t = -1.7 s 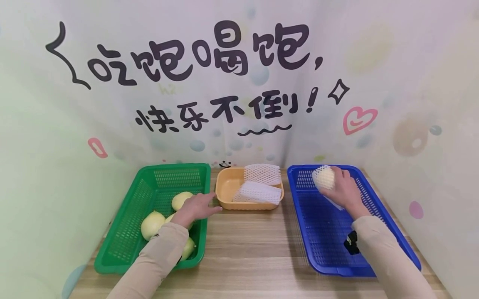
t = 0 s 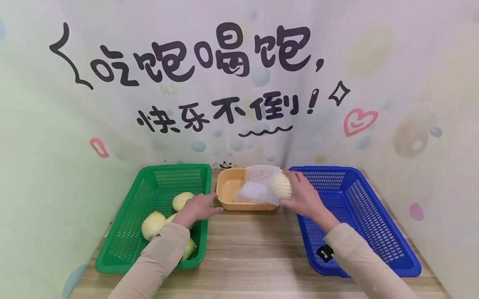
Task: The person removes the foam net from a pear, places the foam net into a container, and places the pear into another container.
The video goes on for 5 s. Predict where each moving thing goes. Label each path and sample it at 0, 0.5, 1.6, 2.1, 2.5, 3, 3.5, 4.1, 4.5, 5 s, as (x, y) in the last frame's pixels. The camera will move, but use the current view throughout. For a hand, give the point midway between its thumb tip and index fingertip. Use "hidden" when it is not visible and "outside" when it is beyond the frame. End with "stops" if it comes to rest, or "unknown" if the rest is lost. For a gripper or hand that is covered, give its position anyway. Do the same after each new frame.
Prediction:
pale yellow pear: (281, 186) (271, 193) (249, 215) (246, 223) (245, 227) (244, 229) (245, 230) (245, 231) (246, 230) (250, 231)
white foam net: (281, 187) (271, 194) (249, 215) (247, 224) (246, 228) (245, 230) (245, 231) (245, 232) (248, 231) (253, 232)
right hand: (281, 186) (270, 194) (250, 215) (247, 223) (246, 228) (244, 230) (245, 231) (246, 232) (250, 229) (255, 229)

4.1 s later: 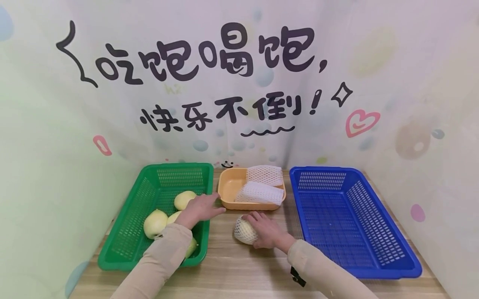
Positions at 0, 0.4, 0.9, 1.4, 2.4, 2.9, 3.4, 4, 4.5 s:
white foam net: (247, 231) (249, 230) (255, 231) (256, 231) (255, 229) (257, 231) (257, 231) (259, 233) (261, 234)
left hand: (223, 203) (235, 207) (250, 225) (248, 226) (250, 225) (244, 226) (244, 228) (252, 229) (255, 231)
right hand: (247, 231) (252, 228) (257, 229) (260, 228) (261, 230) (263, 228) (268, 227) (257, 228) (265, 226)

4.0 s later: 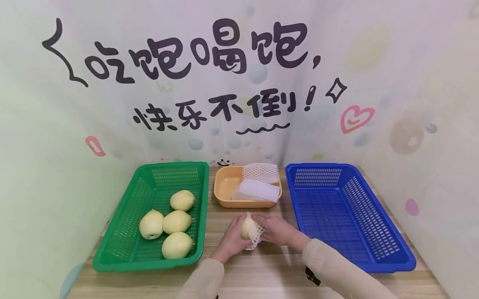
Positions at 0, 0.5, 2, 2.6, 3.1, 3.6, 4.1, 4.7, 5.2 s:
pale yellow pear: (250, 229) (250, 230) (244, 237) (234, 217) (218, 200) (202, 193) (187, 190) (176, 190) (171, 197)
white foam net: (255, 231) (258, 232) (269, 230) (268, 209) (258, 187) (248, 173) (246, 160) (242, 155) (238, 158)
left hand: (249, 227) (251, 229) (245, 234) (235, 214) (219, 198) (204, 190) (188, 186) (177, 186) (172, 195)
right hand: (254, 226) (262, 224) (273, 219) (277, 200) (268, 181) (258, 167) (253, 154) (249, 150) (244, 154)

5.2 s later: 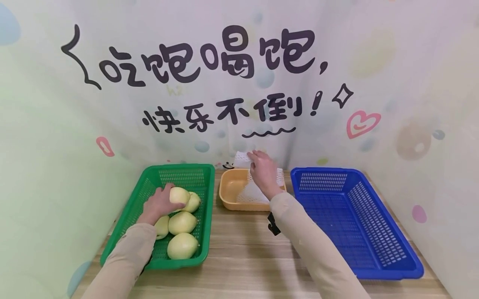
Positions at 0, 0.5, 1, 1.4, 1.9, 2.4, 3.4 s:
pale yellow pear: (178, 198) (176, 203) (171, 205) (171, 206) (176, 205) (176, 206) hidden
white foam net: (244, 160) (244, 166) (241, 179) (236, 189) (238, 194) (239, 194) hidden
left hand: (179, 195) (177, 201) (172, 202) (172, 204) (177, 203) (178, 204) unknown
right hand: (250, 157) (250, 163) (247, 178) (243, 192) (236, 195) (235, 191) unknown

